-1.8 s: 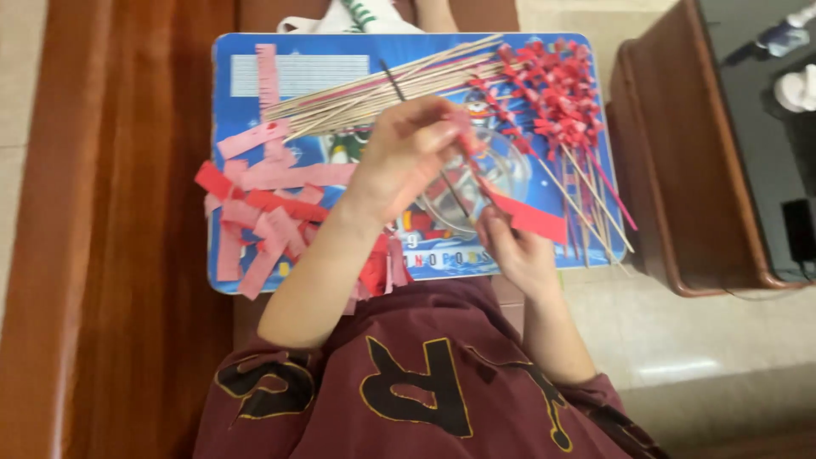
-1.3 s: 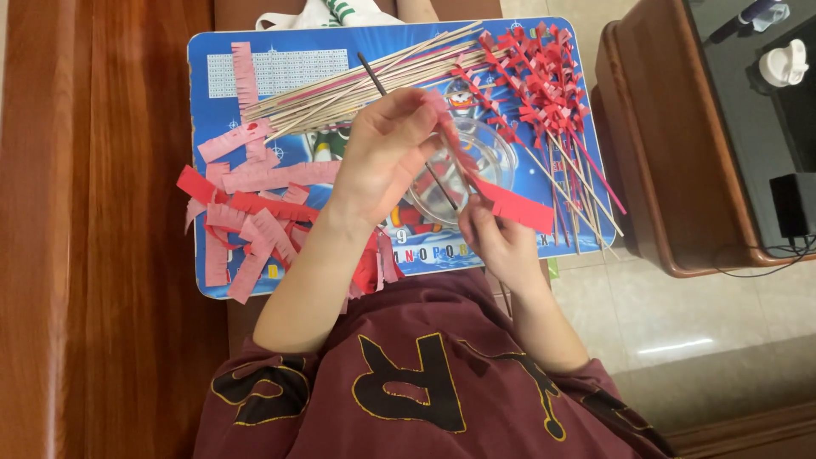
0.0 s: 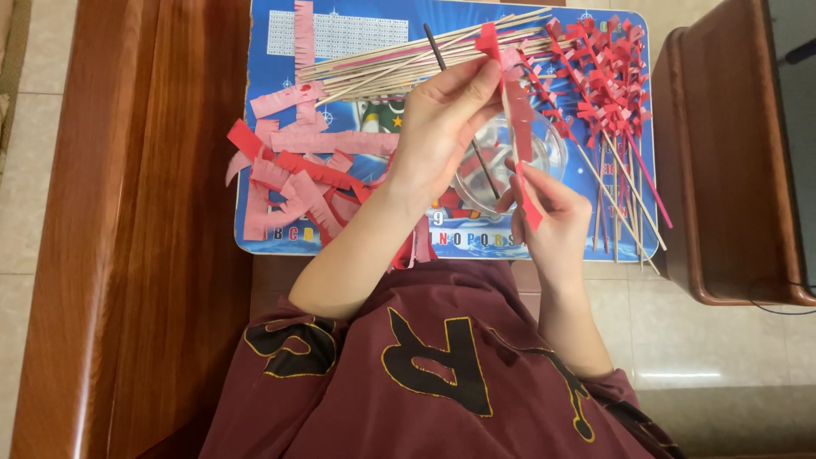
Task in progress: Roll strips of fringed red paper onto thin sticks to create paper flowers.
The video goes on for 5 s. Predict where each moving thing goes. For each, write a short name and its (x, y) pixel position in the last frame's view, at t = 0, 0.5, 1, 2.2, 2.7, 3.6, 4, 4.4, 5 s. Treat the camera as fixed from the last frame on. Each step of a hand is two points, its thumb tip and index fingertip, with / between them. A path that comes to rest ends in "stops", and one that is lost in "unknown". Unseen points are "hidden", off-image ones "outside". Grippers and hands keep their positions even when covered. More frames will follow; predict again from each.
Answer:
fringed red paper strip: (519, 121) (527, 133) (516, 120) (483, 129) (478, 109) (463, 143) (486, 136) (488, 131) (508, 116)
left hand: (485, 74)/(505, 56) (500, 95)/(524, 82) (485, 87)/(507, 73) (479, 68)/(480, 43) (468, 63)/(477, 40) (455, 69)/(482, 82) (482, 81)/(492, 58) (479, 80)/(508, 64) (477, 80)/(495, 68)
right hand: (516, 179)/(508, 164) (529, 173)/(504, 166) (519, 176)/(498, 171) (512, 178)/(515, 158) (513, 176)/(519, 154) (521, 190)/(495, 200) (524, 183)/(499, 200) (526, 183)/(506, 203) (509, 185)/(509, 177)

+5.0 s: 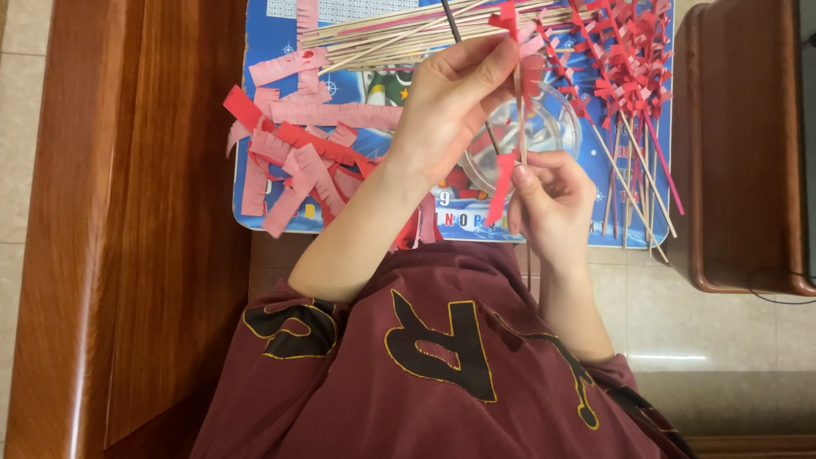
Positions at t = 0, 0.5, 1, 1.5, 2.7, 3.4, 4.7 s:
plain wooden stick: (522, 128) (521, 129) (521, 130) (523, 133) (521, 120) (528, 124) (502, 115)
fringed red paper strip: (529, 96) (524, 103) (518, 107) (522, 112) (533, 86) (539, 93) (499, 65)
left hand: (499, 55)/(519, 42) (500, 61)/(530, 49) (493, 62)/(525, 60) (502, 80)/(537, 81) (504, 87)/(528, 79) (514, 97)/(540, 93) (495, 99)/(515, 96)
right hand: (521, 170)/(522, 161) (525, 172)/(520, 164) (532, 175)/(508, 161) (535, 173)/(505, 175) (522, 162)/(496, 159) (540, 161)/(506, 164) (519, 160)/(490, 156)

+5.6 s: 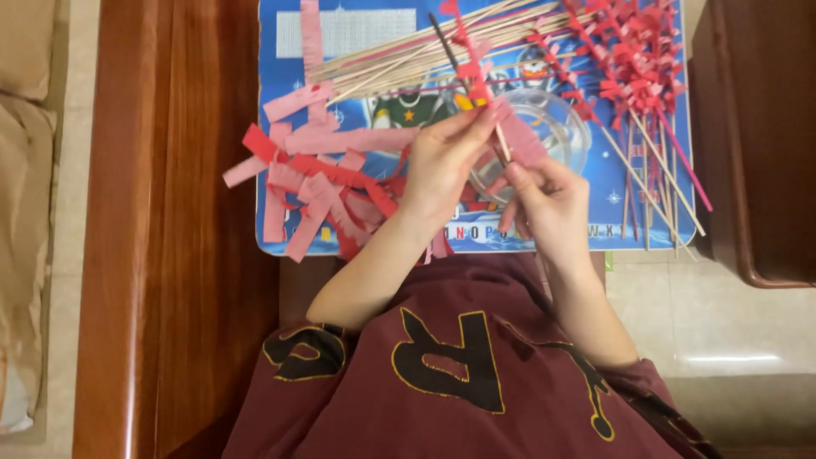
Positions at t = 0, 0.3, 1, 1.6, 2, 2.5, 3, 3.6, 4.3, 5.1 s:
plain wooden stick: (500, 130) (506, 135) (491, 124) (482, 121) (495, 120) (503, 113) (509, 100) (531, 128) (532, 135) (527, 121)
fringed red paper strip: (482, 87) (493, 91) (470, 80) (458, 73) (470, 49) (474, 44) (475, 20) (510, 64) (517, 76) (518, 57)
left hand: (483, 118)/(499, 105) (493, 126)/(508, 114) (476, 115)/(489, 101) (466, 108)/(474, 99) (487, 112)/(495, 104) (496, 107)/(502, 101) (500, 106)/(513, 97) (525, 134)/(539, 119) (530, 152)/(545, 145) (520, 134)/(530, 126)
right hand: (514, 166)/(502, 169) (518, 160)/(498, 162) (526, 156)/(510, 146) (552, 151)/(532, 117) (559, 166)/(533, 143) (552, 170)/(538, 143) (529, 161)/(533, 141) (543, 161)/(536, 147) (557, 170)/(533, 182) (539, 170)/(518, 169)

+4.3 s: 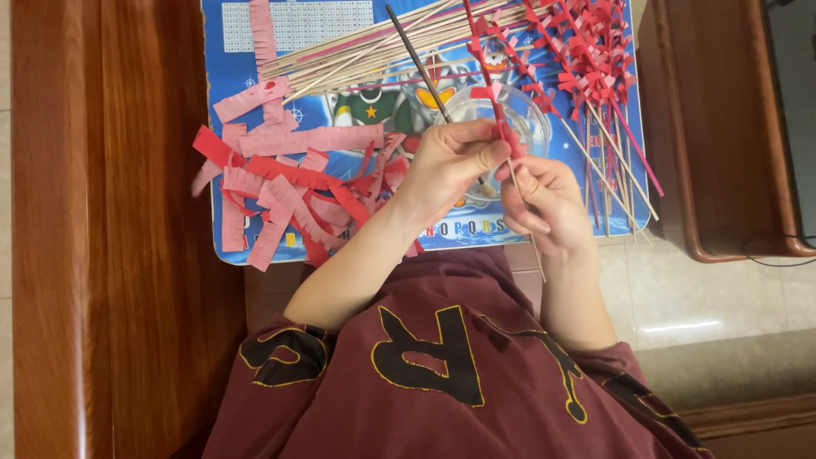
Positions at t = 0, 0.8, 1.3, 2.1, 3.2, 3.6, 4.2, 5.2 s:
plain wooden stick: (502, 133) (494, 120) (498, 126) (532, 142) (557, 143) (561, 143) (535, 133) (620, 107)
fringed red paper strip: (486, 74) (485, 56) (484, 63) (581, 59) (621, 60) (627, 61) (558, 70) (581, 57)
left hand: (501, 150)/(515, 143) (491, 132)/(500, 124) (494, 140)/(513, 134) (515, 169)/(524, 157) (533, 183)/(531, 168) (533, 184)/(531, 167) (481, 139)/(505, 117) (447, 114)/(481, 98)
right hand: (527, 167)/(504, 179) (509, 167)/(488, 166) (523, 173)/(502, 187) (795, 67)/(775, 57) outside unknown

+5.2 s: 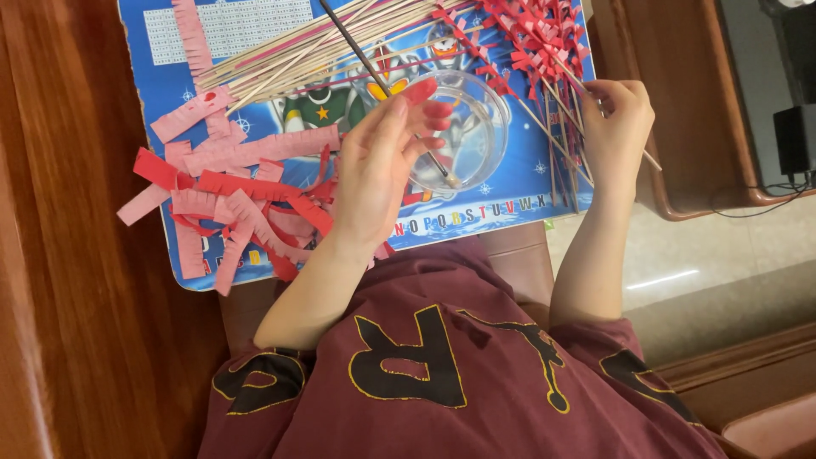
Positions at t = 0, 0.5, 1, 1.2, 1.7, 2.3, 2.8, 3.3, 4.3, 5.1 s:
plain wooden stick: (576, 80) (570, 86) (549, 72) stops
fringed red paper strip: (533, 32) (530, 40) (511, 21) (511, 21) hidden hidden hidden hidden hidden hidden
pink-dyed thin stick: hidden hidden hidden hidden hidden (336, 18) (476, 144) (559, 104) (543, 114) (503, 96)
fringed red paper strip: hidden hidden hidden hidden hidden hidden hidden (348, 156) (321, 159) (459, 153)
left hand: (395, 108)/(430, 87) (399, 107)/(438, 92) (328, 110)/(347, 115) (266, 116)/(252, 86) (280, 63)/(268, 46) (256, 47)/(251, 46) (383, 163)/(380, 150) (306, 156)/(302, 147) (300, 177)/(302, 154) (463, 134)/(470, 116)
right hand: (585, 94)/(590, 84) (585, 95)/(589, 85) (605, 96)/(609, 84) (609, 97)/(610, 87) (620, 88)/(613, 79) (608, 101)/(598, 85) (476, 143)/(473, 109) (548, 103)/(542, 98) (555, 120)/(548, 94) (473, 133)/(484, 99)

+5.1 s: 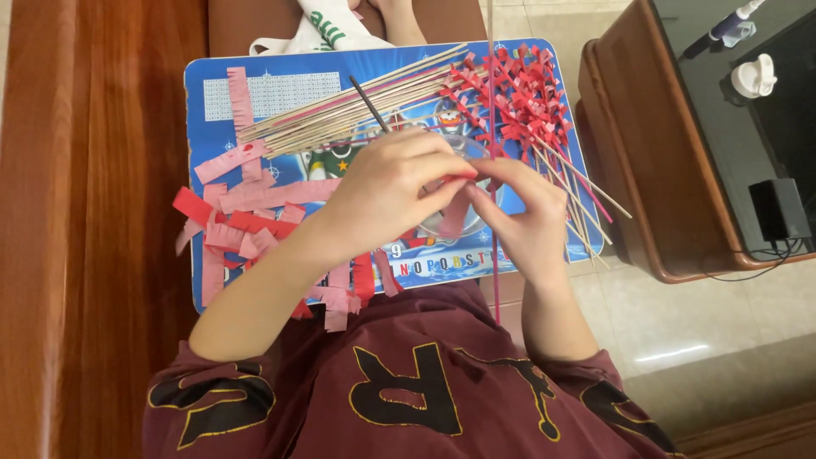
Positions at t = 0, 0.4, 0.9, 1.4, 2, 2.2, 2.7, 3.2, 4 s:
pink-dyed thin stick: (492, 159) (488, 172) (501, 160) (495, 168) (483, 169) (485, 169) (486, 170) (482, 167) (505, 170)
fringed red paper strip: (456, 204) (449, 197) (432, 131) (436, 114) (437, 159) (436, 162) (436, 164) (441, 161) (476, 146)
left hand: (459, 187)/(465, 173) (473, 171)/(475, 156) (439, 66)/(444, 54) (432, 69)/(446, 49) (471, 85)/(468, 67) (474, 80)/(474, 64) (481, 83)/(471, 79) (478, 80)/(477, 79) (480, 78)/(491, 65)
right hand: (468, 189)/(477, 161) (481, 181)/(481, 167) (507, 193)/(511, 158) (501, 198)/(501, 168) (491, 200)/(496, 171) (492, 200)/(497, 172) (491, 199)/(498, 173) (490, 200)/(498, 174) (511, 201)/(504, 183)

